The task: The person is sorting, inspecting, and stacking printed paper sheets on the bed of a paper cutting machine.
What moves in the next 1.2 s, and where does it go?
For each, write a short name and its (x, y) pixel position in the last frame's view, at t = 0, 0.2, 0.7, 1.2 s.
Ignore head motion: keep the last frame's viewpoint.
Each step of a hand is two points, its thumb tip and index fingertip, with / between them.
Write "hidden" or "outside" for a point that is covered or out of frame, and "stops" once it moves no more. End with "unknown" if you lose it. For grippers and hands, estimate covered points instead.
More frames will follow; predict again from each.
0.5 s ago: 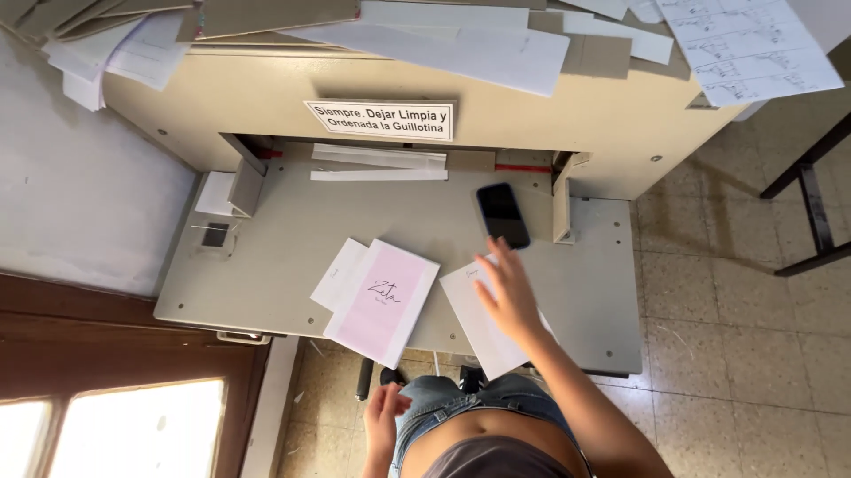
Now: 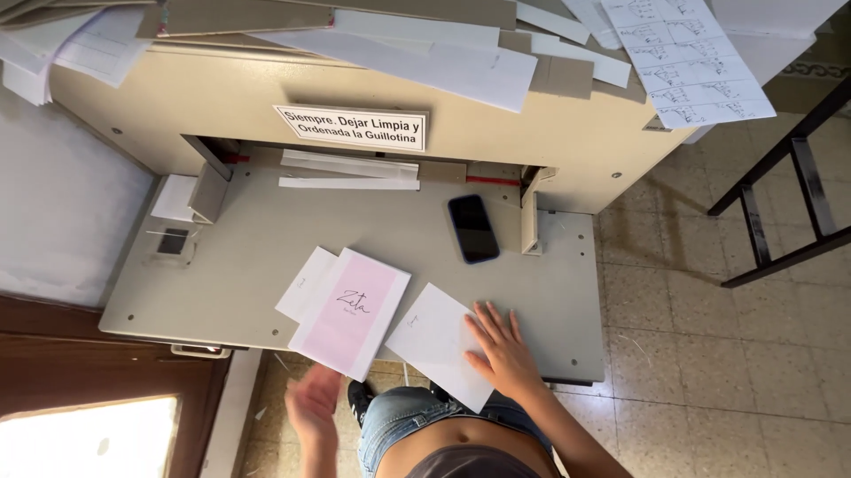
paper stack with pink Zeta cover: (350, 312) (352, 311) (356, 299) (373, 279)
white sheet with small print: (445, 345) (445, 341) (464, 323) (466, 317)
left hand: (302, 386)/(326, 369) (314, 348)/(322, 348) (337, 334)/(321, 321) (348, 317)/(325, 295)
right hand: (462, 354)/(465, 316) (461, 345)/(467, 310) (470, 326)/(488, 295) (419, 252)/(404, 246)

